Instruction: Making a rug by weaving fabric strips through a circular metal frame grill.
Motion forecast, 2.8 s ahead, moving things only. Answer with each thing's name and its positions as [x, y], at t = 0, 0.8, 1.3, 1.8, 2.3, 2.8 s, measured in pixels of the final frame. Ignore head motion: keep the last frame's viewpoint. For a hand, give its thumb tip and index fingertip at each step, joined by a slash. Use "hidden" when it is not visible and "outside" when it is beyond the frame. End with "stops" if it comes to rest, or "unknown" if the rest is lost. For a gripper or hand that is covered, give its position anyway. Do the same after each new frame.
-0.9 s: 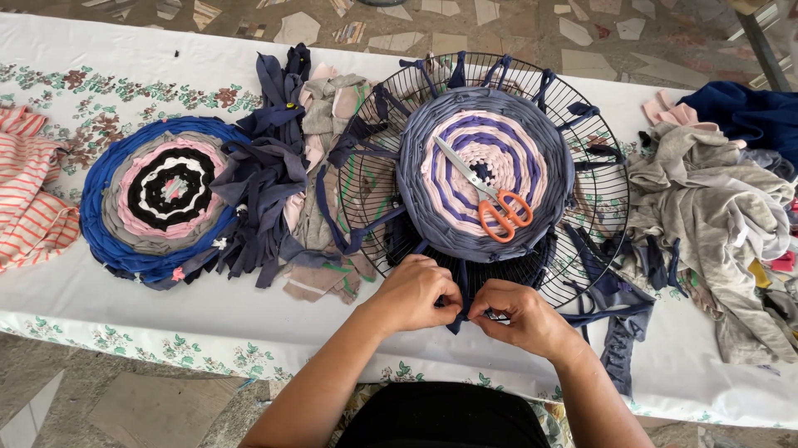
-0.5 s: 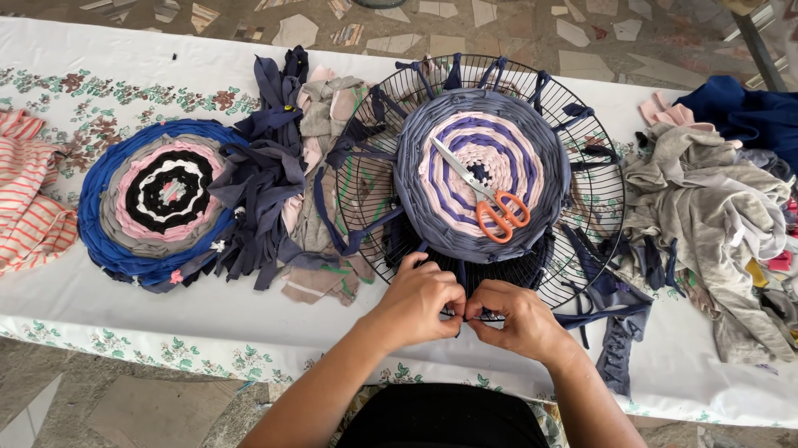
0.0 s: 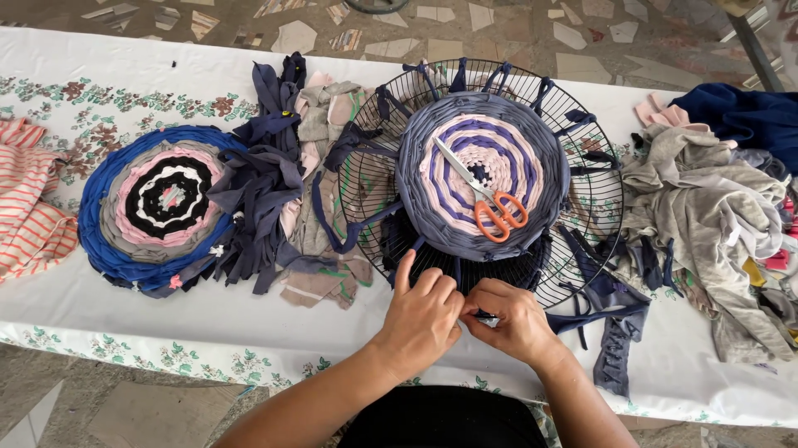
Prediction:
left hand: [453, 322]/[453, 311] [452, 315]/[448, 312] [436, 314]/[440, 312] [455, 317]/[448, 310] [446, 321]/[439, 319] [448, 311]/[440, 308]
right hand: [469, 322]/[472, 310] [470, 321]/[471, 306] [470, 311]/[467, 300] [469, 310]/[467, 302] [468, 311]/[462, 303] [459, 306]/[459, 302]

